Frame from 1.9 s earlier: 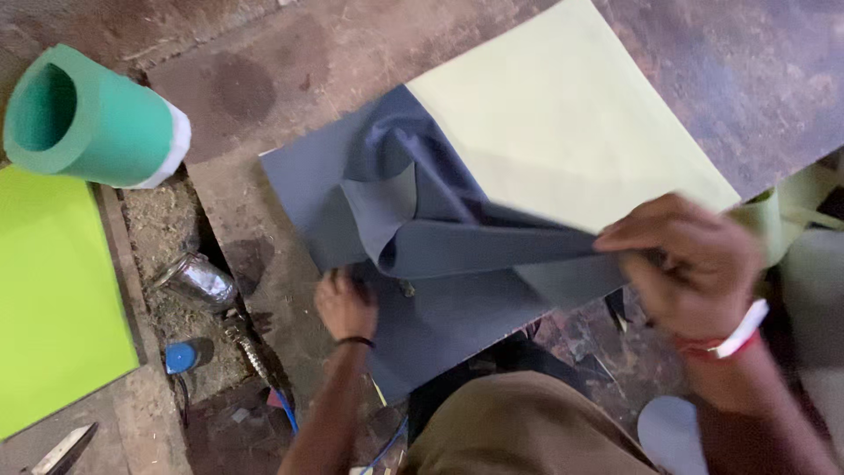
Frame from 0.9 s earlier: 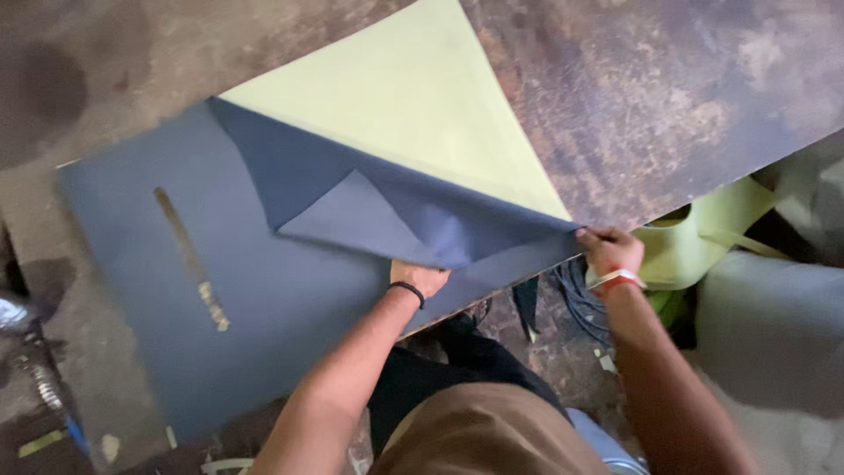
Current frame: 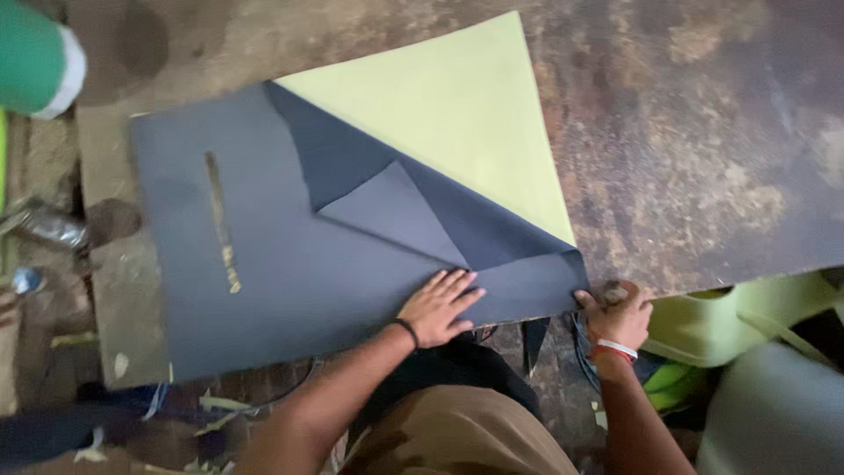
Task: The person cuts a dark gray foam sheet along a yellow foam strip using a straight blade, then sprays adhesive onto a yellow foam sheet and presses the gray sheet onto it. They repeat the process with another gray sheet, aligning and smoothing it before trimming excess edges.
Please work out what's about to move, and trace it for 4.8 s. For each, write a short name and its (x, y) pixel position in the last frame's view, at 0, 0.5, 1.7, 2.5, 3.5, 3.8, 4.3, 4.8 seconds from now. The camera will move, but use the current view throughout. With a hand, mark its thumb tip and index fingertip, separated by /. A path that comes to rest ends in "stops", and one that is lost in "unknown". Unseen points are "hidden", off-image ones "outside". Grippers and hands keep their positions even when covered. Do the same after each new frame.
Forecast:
smaller gray fabric sheet: (336, 237) (330, 244) (341, 189) (350, 175) (354, 202) stops
left hand: (471, 320)/(481, 285) (392, 206)/(388, 182) (489, 95)/(506, 86) (407, 87)/(392, 54) (448, 173)/(429, 135) (496, 272)/(493, 226) (366, 279)/(346, 248) (290, 276)/(260, 264)
right hand: (576, 295)/(625, 285) (523, 303)/(527, 293) (406, 143)/(418, 103) (458, 60)/(493, 16) (486, 147)/(534, 119) (517, 252)/(574, 233) (533, 266)/(590, 248) (444, 232)/(474, 192)

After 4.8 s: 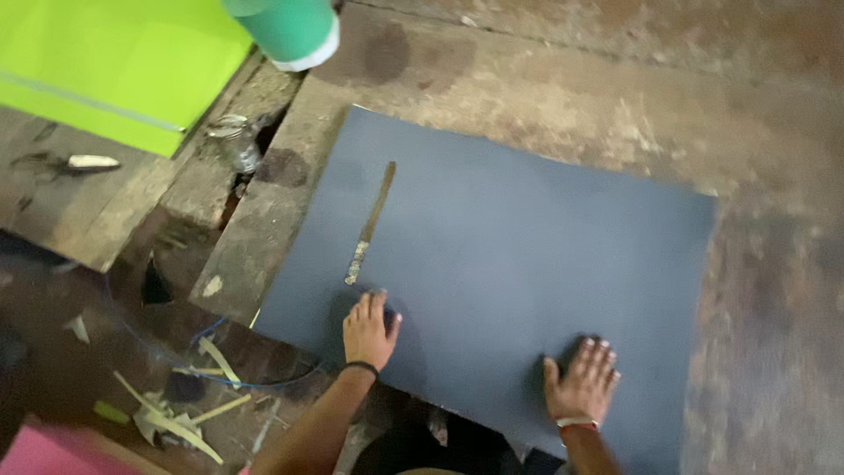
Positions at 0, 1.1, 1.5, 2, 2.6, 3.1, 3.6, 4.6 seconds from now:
smaller gray fabric sheet: (494, 284) (494, 284) (474, 307) (496, 314) outside outside outside outside
smaller yellow foam sheet: hidden hidden (329, 215) (350, 345) (646, 205) outside outside outside
metal ruler: (371, 223) (288, 216) (290, 203) hidden hidden hidden hidden hidden
left hand: (399, 316)/(381, 290) (303, 262)/(292, 244) (343, 249)/(347, 252) (417, 249)/(439, 258) (701, 381)/(712, 380) outside outside outside
right hand: (549, 357)/(593, 338) (438, 359)/(474, 345) (494, 426)/(495, 437) (500, 420)/(476, 413) outside outside outside outside

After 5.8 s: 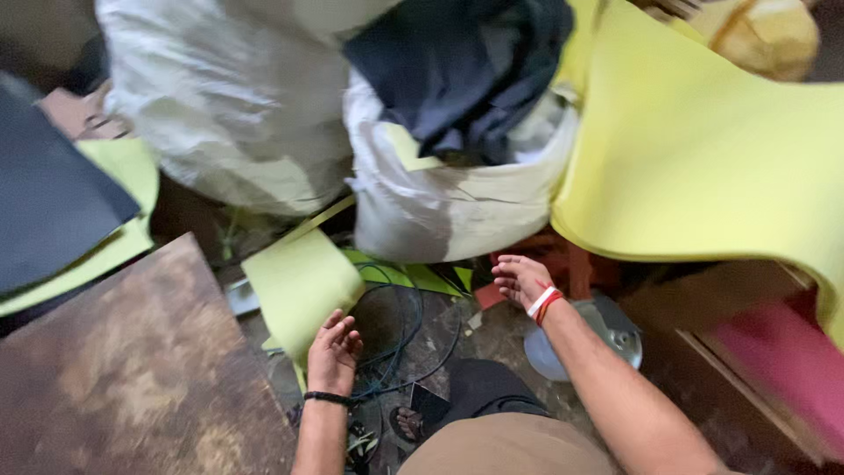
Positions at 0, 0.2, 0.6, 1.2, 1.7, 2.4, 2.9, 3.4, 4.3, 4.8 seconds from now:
large yellow foam sheet: (712, 165) (712, 165) (712, 165) outside outside outside (658, 95) outside outside outside
left hand: (337, 325)/(337, 314) (409, 311)/(410, 300) (526, 303)/(526, 295) (587, 303)/(585, 299) (615, 284)/(616, 287) (645, 166)/(641, 157) (415, 95)/(382, 68) unknown
right hand: (502, 264)/(500, 257) (580, 289)/(577, 283) (738, 310)/(733, 308) (801, 262)/(782, 265) outside outside outside outside outside/(142, 469) outside

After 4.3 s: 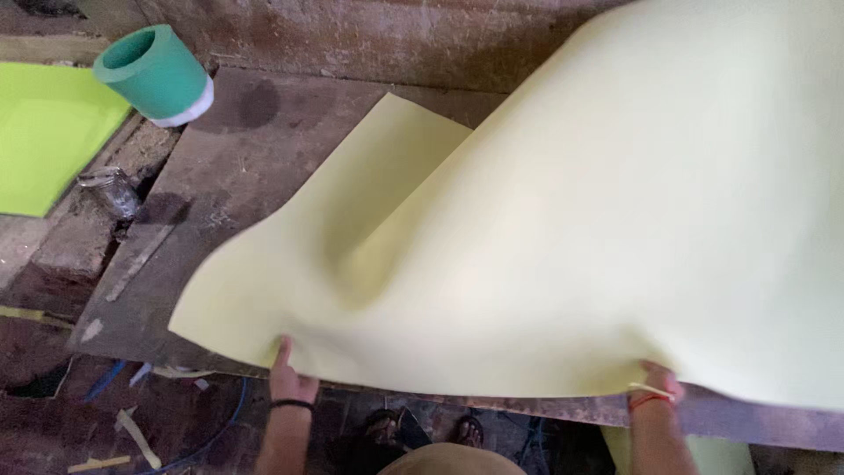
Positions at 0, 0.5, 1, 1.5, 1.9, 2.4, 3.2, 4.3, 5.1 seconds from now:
large yellow foam sheet: (567, 237) (460, 211) (472, 189) (448, 221) (423, 236) (395, 258) (513, 291) (720, 312) (588, 372)
left hand: (288, 330)/(301, 327) (206, 281)/(216, 275) (245, 330)/(250, 331) (251, 323)/(249, 324) (243, 346)/(237, 345) (240, 353)/(238, 350) (395, 371)/(385, 331) (579, 390)/(587, 362) outside
right hand: (645, 336)/(651, 338) (551, 314)/(560, 317) (553, 339)/(560, 337) (531, 355)/(542, 363) (526, 362)/(537, 374) (534, 374)/(546, 381) (657, 402)/(659, 410) (730, 474)/outside outside

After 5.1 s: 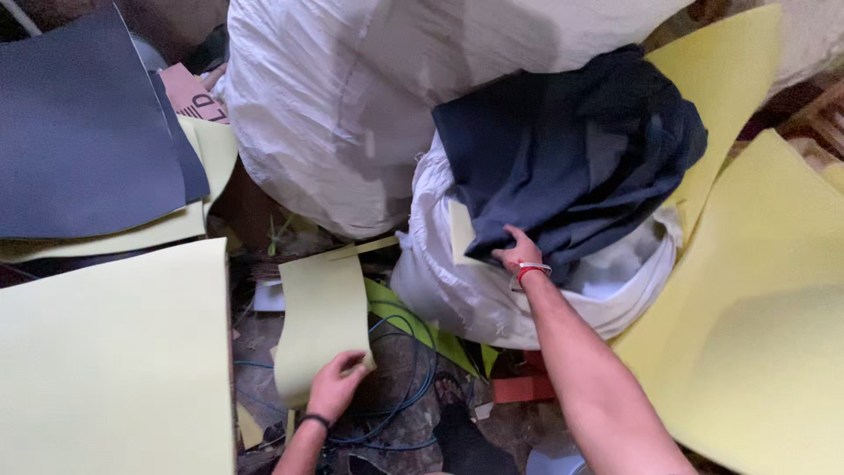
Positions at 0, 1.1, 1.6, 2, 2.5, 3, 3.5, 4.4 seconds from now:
large dark gray fabric sheet: (547, 165) (416, 173) (257, 269) (115, 363) (59, 446) outside outside outside
crumpled dark gray fabric: (640, 125) (594, 155) (490, 156) (478, 172) (464, 193) hidden hidden hidden
left hand: (365, 365)/(362, 352) (332, 103)/(321, 104) outside outside outside unknown
right hand: (495, 243)/(512, 216) (553, 135)/(540, 126) (563, 125)/(535, 102) unknown

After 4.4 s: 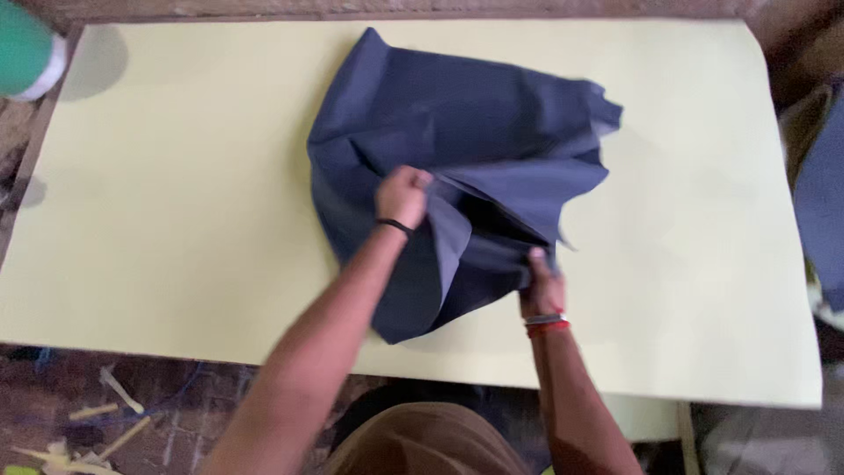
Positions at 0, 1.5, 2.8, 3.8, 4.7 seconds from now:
large dark gray fabric sheet: (455, 178) (396, 210) (246, 211) (254, 237) (240, 254)
left hand: (424, 174)/(419, 177) (233, 258)/(230, 252) (93, 280)/(99, 296) (65, 289)/(62, 291) (56, 289)/(46, 294)
right hand: (534, 247)/(528, 240) (359, 124)/(390, 145) (282, 319)/(302, 318) (346, 336)/(369, 350) (336, 343)/(343, 336)

